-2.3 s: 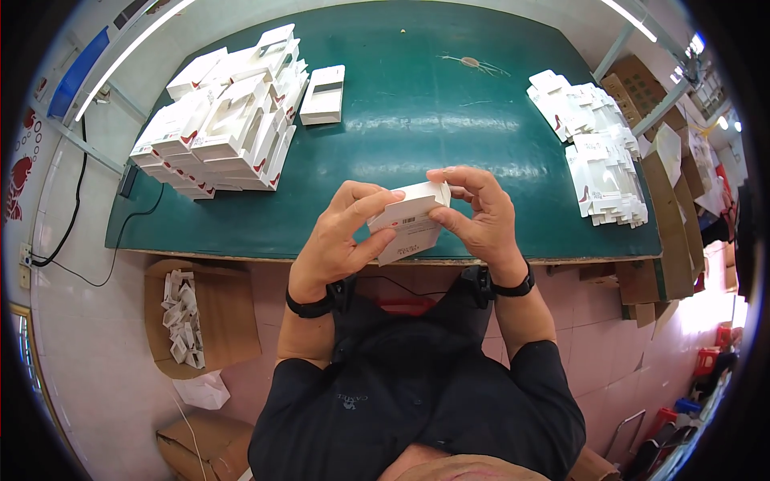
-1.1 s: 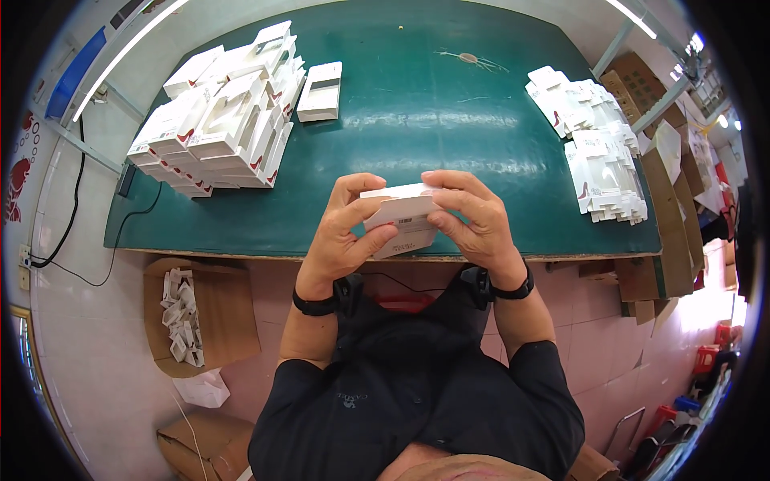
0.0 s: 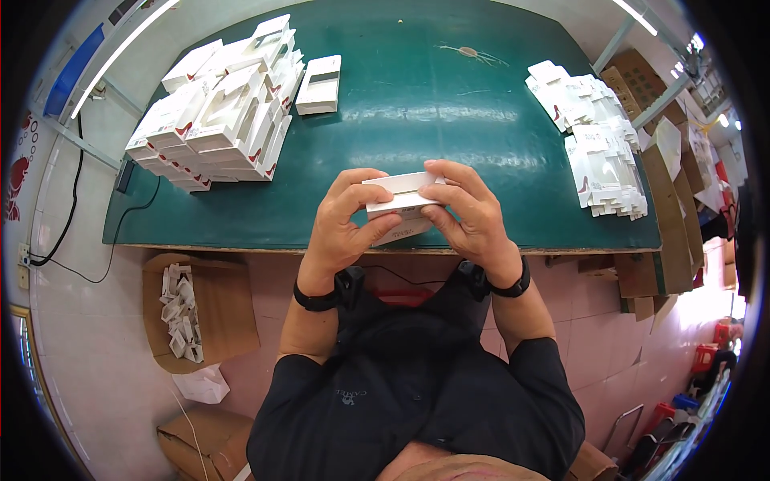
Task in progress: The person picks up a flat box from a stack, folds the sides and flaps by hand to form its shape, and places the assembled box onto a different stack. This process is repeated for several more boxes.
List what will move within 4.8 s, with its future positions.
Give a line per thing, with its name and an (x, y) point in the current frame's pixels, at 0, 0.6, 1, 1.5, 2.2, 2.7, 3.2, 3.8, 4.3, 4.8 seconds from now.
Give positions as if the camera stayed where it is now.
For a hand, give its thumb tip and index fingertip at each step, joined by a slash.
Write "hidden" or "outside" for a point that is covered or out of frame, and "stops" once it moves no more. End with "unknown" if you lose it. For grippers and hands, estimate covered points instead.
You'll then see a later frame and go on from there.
white window box: (402, 207) (406, 199) (389, 179) (360, 164) (317, 146) (313, 139) (303, 139) stops
white window box: (603, 171) (603, 171) (603, 171) (603, 171) (603, 171) (603, 171) (603, 171) (601, 172) (606, 176) (502, 171)
left hand: (396, 223)/(388, 193) (393, 225)/(375, 178) (388, 220)/(380, 190) (361, 221)/(355, 198) (335, 220)/(318, 198) (331, 210)/(312, 185) (313, 198)/(300, 176) (342, 216)/(330, 194) (340, 216)/(330, 197) (405, 224)/(408, 190)
right hand: (425, 211)/(426, 190) (425, 216)/(436, 167) (423, 207)/(433, 163) (394, 184)/(393, 168) (335, 163)/(339, 165) (328, 165)/(335, 164) (409, 174)/(411, 164) (592, 186)/(618, 182) (601, 189)/(621, 183) (541, 180)/(542, 170)

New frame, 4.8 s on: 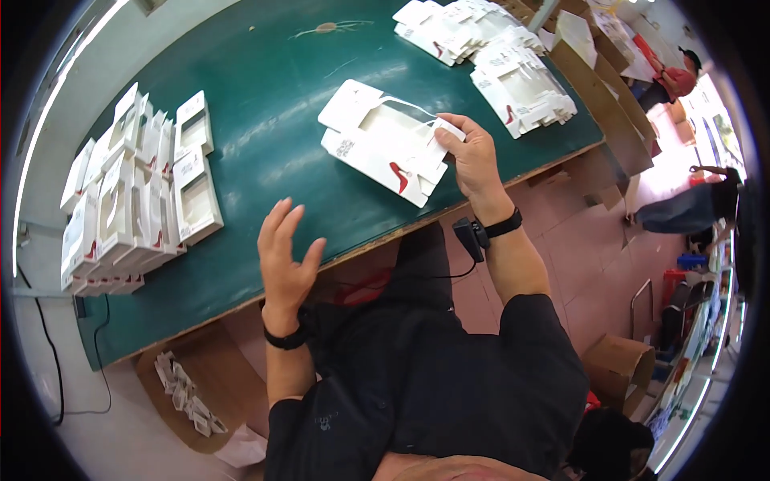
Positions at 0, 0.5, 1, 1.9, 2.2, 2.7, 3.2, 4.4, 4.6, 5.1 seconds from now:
white window box: (387, 142) (302, 205) (268, 215) (269, 215) (261, 221) (257, 225) (260, 231) (260, 258) (262, 256) (261, 250)
left hand: (313, 240)/(298, 209) (303, 229)/(289, 202) (303, 224)/(239, 190) (277, 223)/(214, 195) (268, 230)/(221, 205) (275, 234)/(234, 206) (278, 238)/(232, 216) (272, 253)/(264, 229) (277, 253)/(273, 231) (280, 249)/(272, 228)
right hand: (438, 129)/(436, 116) (348, 180)/(336, 150) (293, 224)/(287, 166) (295, 216)/(284, 168) (297, 207)/(290, 155) (293, 199)/(284, 159) (303, 190)/(303, 160) (301, 218)/(289, 178) (300, 226)/(288, 201) (299, 225)/(277, 195)

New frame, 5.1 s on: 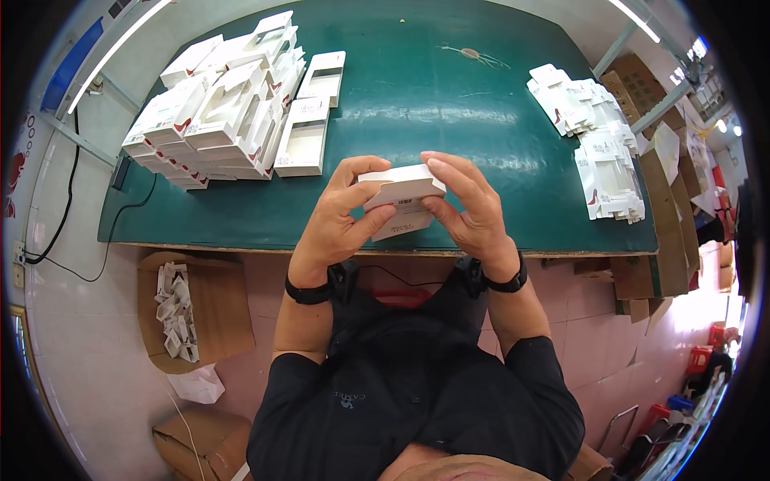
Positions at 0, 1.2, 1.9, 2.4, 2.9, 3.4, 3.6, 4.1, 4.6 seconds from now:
white window box: (402, 201) (402, 194) (405, 194) (405, 193) (395, 166) (377, 129) (364, 89) (325, 67) (320, 68)
left hand: (392, 214)/(394, 193) (397, 213)/(390, 192) (395, 211)/(385, 176) (393, 215)/(389, 180) (385, 200)/(384, 170) (363, 205)/(357, 184) (347, 213)/(339, 197) (352, 218)/(344, 206) (352, 220)/(344, 206)
right hand: (422, 202)/(425, 166) (420, 205)/(427, 186) (422, 200)/(429, 164) (424, 207)/(431, 163) (435, 189)/(447, 149) (421, 151)/(413, 144) (400, 113)/(395, 111) (341, 74)/(345, 82) (324, 76)/(322, 79)

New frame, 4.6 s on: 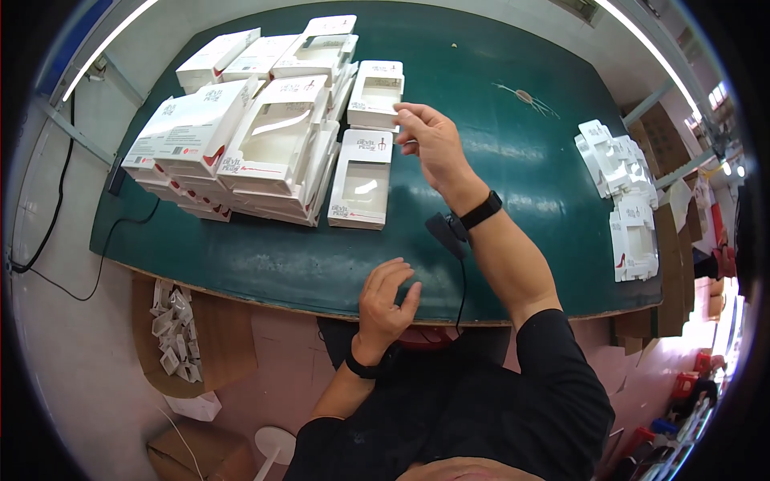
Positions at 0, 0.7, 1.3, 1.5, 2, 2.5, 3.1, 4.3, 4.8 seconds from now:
white window box: (598, 159) (598, 159) (598, 159) (598, 159) (598, 159) (598, 159) (595, 156) (486, 247) (481, 277)
left hand: (415, 285)/(410, 272) (400, 276)/(395, 265) (396, 272)/(390, 262) unknown
right hand: (400, 113)/(390, 113) (659, 442)/(612, 477) (670, 434)/(639, 460) unknown

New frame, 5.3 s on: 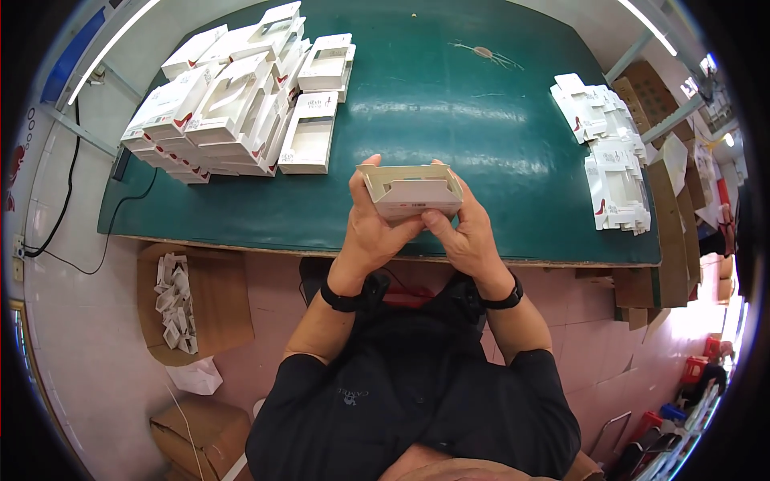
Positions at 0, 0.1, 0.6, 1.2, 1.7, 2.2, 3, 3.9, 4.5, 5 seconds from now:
white window box: (410, 192) (416, 191) (429, 192) (428, 195) (428, 202) (430, 209) (428, 216) (423, 220) stops
left hand: (426, 219)/(375, 158) (429, 218)/(376, 154) (407, 210)/(368, 157) (406, 221)/(388, 169) (412, 223)/(379, 174) (410, 225)/(376, 187) (400, 228)/(414, 197) (404, 229)/(398, 200) (407, 225)/(397, 189) (411, 236)/(404, 202)
right hand: (421, 215)/(436, 162) (427, 210)/(438, 164) (438, 203)/(441, 171) (442, 202)/(455, 162) (448, 210)/(466, 172) (449, 211)/(469, 174) (444, 213)/(459, 173) (444, 216)/(446, 193) (434, 222)/(438, 183) (436, 225)/(442, 200)

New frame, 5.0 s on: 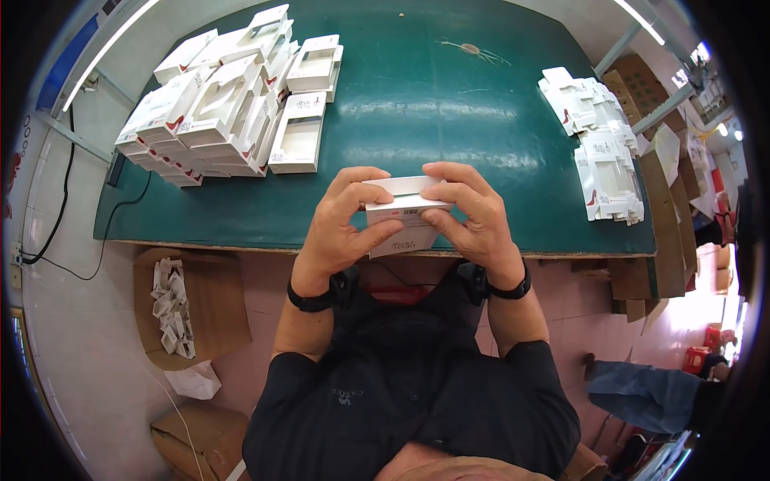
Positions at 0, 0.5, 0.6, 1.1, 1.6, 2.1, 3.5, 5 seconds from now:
white window box: (403, 214) (405, 215) (406, 214) (407, 208) (397, 182) (367, 154) (296, 121) (296, 124)
left hand: (398, 230)/(390, 196) (400, 232)/(389, 197) (400, 231)/(388, 197) (400, 226)/(386, 179) (389, 220)/(388, 189) (360, 208)/(358, 184) (319, 208)/(308, 193) (308, 205)/(300, 193)
right hand: (422, 217)/(427, 192) (425, 216)/(434, 195) (425, 216)/(434, 195) (424, 215)/(435, 170) (448, 210)/(451, 162) (417, 176)/(404, 169) (317, 147)/(323, 147) (604, 199)/(626, 195)

